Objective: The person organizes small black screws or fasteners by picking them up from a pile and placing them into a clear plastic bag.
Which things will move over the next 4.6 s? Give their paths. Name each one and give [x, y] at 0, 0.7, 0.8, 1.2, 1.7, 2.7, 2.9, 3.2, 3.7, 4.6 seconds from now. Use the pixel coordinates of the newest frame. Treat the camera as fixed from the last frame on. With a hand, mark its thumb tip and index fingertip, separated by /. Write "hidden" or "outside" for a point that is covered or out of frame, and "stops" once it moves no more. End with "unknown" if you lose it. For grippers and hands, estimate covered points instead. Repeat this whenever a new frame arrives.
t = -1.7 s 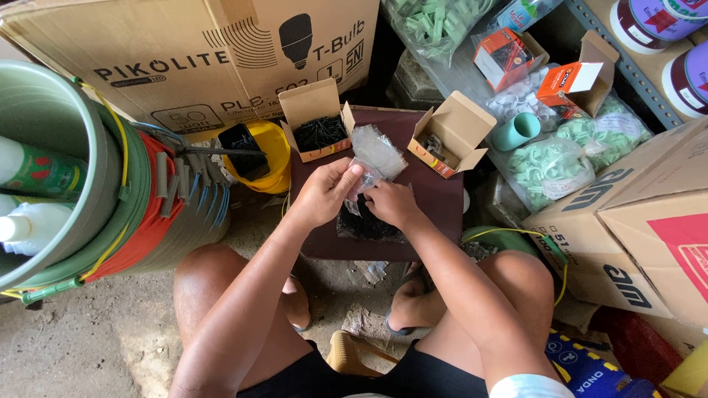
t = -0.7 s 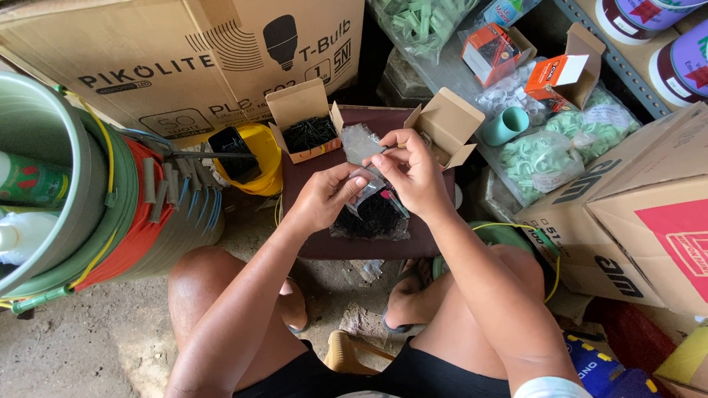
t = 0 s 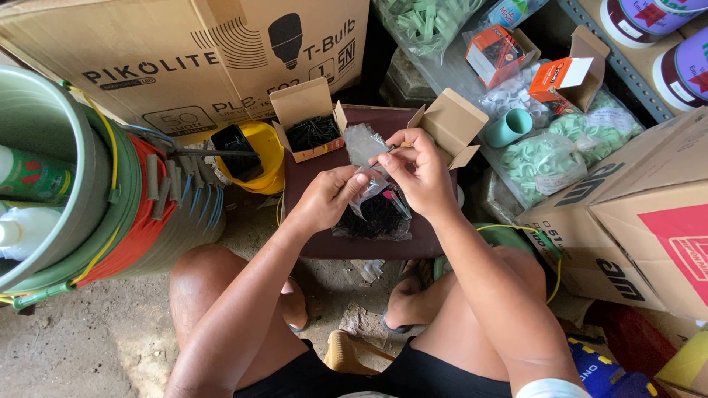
small clear plastic bag: [366, 190] [360, 190] [358, 191] [353, 194] [358, 186] [360, 204] [357, 207] [356, 203] [345, 203] [349, 185]
black screw: [382, 156] [366, 167] hidden hidden hidden hidden hidden hidden hidden hidden
left hand: [369, 175]/[370, 194] [370, 177]/[366, 177] [368, 175]/[363, 175] [362, 171]/[360, 176] [360, 199]/[365, 195] [364, 186]/[371, 198] [363, 182]/[368, 206] [361, 182]/[367, 204] [345, 169]/[365, 190] [345, 166]/[356, 177]
right hand: [378, 157]/[385, 145] [369, 165]/[374, 158] [369, 167]/[368, 162] [368, 180]/[365, 171] [373, 184]/[381, 180] [359, 221]/[360, 209] [361, 227]/[358, 210] [363, 220]/[359, 207] [369, 205]/[361, 202] [378, 160]/[377, 166]

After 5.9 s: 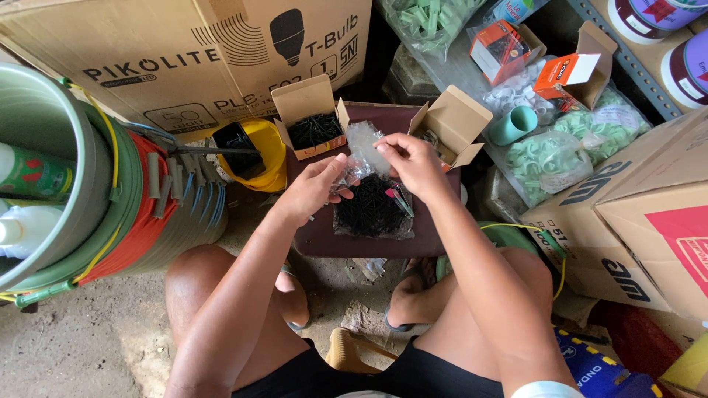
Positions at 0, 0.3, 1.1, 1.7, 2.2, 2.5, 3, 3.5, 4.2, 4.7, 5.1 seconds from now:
left hand: [344, 154]/[356, 163] [346, 156]/[360, 168] [354, 159]/[367, 176] [357, 163]/[370, 181] [358, 163]/[367, 181] [342, 152]/[356, 170] [342, 152]/[358, 166] [340, 151]/[357, 168] [354, 161]/[367, 179] [352, 158]/[365, 176] [352, 159]/[363, 175]
right hand: [382, 148]/[377, 145] [389, 167]/[377, 154] [373, 171]/[372, 167] [371, 197]/[372, 185] [368, 203]/[373, 184] [381, 167]/[378, 152] [367, 195]/[362, 193] [369, 177]/[371, 176] [366, 180]/[369, 173] [368, 176]/[367, 181] [387, 153]/[377, 166]

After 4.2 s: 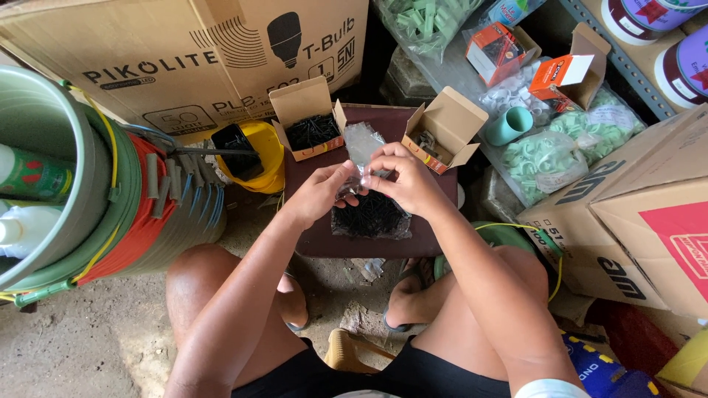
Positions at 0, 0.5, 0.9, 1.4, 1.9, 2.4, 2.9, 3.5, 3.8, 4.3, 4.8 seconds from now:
small clear plastic bag: [353, 185] [353, 179] [356, 176] [346, 174] [344, 174] [345, 172] [374, 177] [368, 176] [367, 174] [363, 172] [351, 175]
black screw: hidden hidden hidden hidden hidden [382, 154] [384, 169] hidden hidden hidden hidden
left hand: [352, 163]/[366, 180] [351, 160]/[364, 177] [351, 161]/[361, 176] [341, 157]/[354, 169] [340, 156]/[354, 168] [342, 153]/[354, 168] [371, 155]/[381, 173] [364, 148]/[378, 162] [364, 151]/[376, 165] [356, 154]/[369, 168] [347, 153]/[361, 165]
right hand: [364, 181]/[367, 174] [367, 177]/[365, 182] [385, 154]/[376, 167] [359, 220]/[363, 218] [362, 209]/[365, 206] [401, 155]/[394, 150] [388, 173]/[385, 170] [392, 165]/[378, 154] [385, 179]/[386, 171] [389, 174]/[391, 172] [381, 203]/[380, 206]

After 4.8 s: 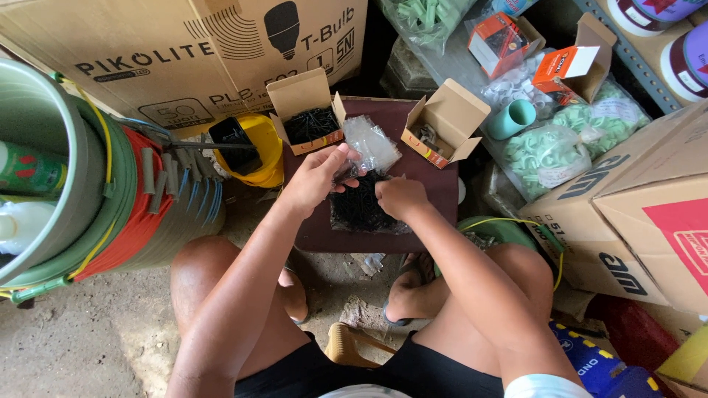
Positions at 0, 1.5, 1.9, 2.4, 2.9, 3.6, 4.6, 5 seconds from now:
black screw: hidden hidden hidden hidden hidden hidden [378, 157] [367, 166]
right hand: [381, 197]/[380, 200] [376, 164]/[370, 166] [377, 162]/[375, 161] [373, 181]/[380, 175] [372, 184]/[374, 187] [367, 209]/[362, 206] [393, 155]/[389, 149] [374, 169]/[368, 162]

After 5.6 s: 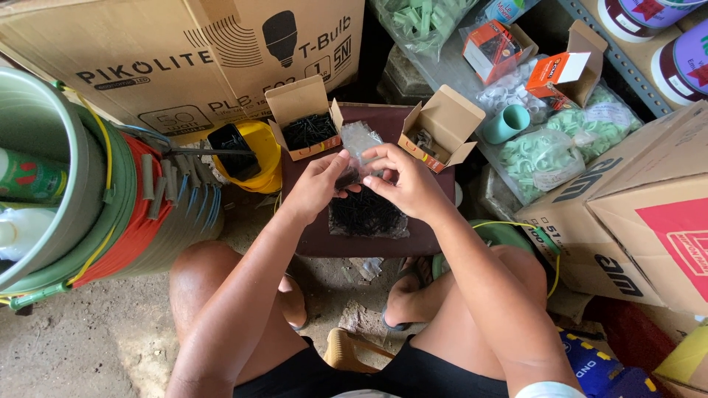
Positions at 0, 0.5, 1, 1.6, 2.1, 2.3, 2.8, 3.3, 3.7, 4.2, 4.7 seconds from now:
black screw: hidden hidden hidden hidden [381, 153] [373, 164] [367, 169] hidden hidden hidden hidden
right hand: [368, 183]/[363, 158] [373, 171]/[376, 143] [359, 202]/[360, 202] [356, 198]/[356, 194] [399, 152]/[395, 148] [390, 163]/[386, 159] [373, 174]/[372, 166] [371, 175]/[366, 172] [371, 178]/[363, 166] [368, 183]/[361, 167] [381, 158]/[381, 141]

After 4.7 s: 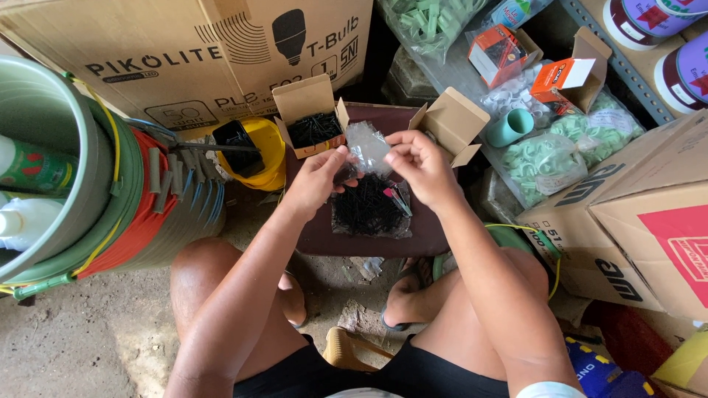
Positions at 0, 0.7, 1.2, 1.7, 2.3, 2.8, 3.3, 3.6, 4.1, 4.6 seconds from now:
black screw: hidden hidden hidden [387, 133] [382, 146] [368, 164] hidden hidden hidden hidden
right hand: [388, 157]/[388, 140] [364, 228]/[363, 223] [366, 204]/[365, 204] [395, 145]/[399, 139] [384, 154]/[389, 149] [377, 167]/[368, 158] [372, 168]/[373, 159] [372, 170]/[366, 165] [374, 172]/[369, 163] [368, 183]/[369, 177]

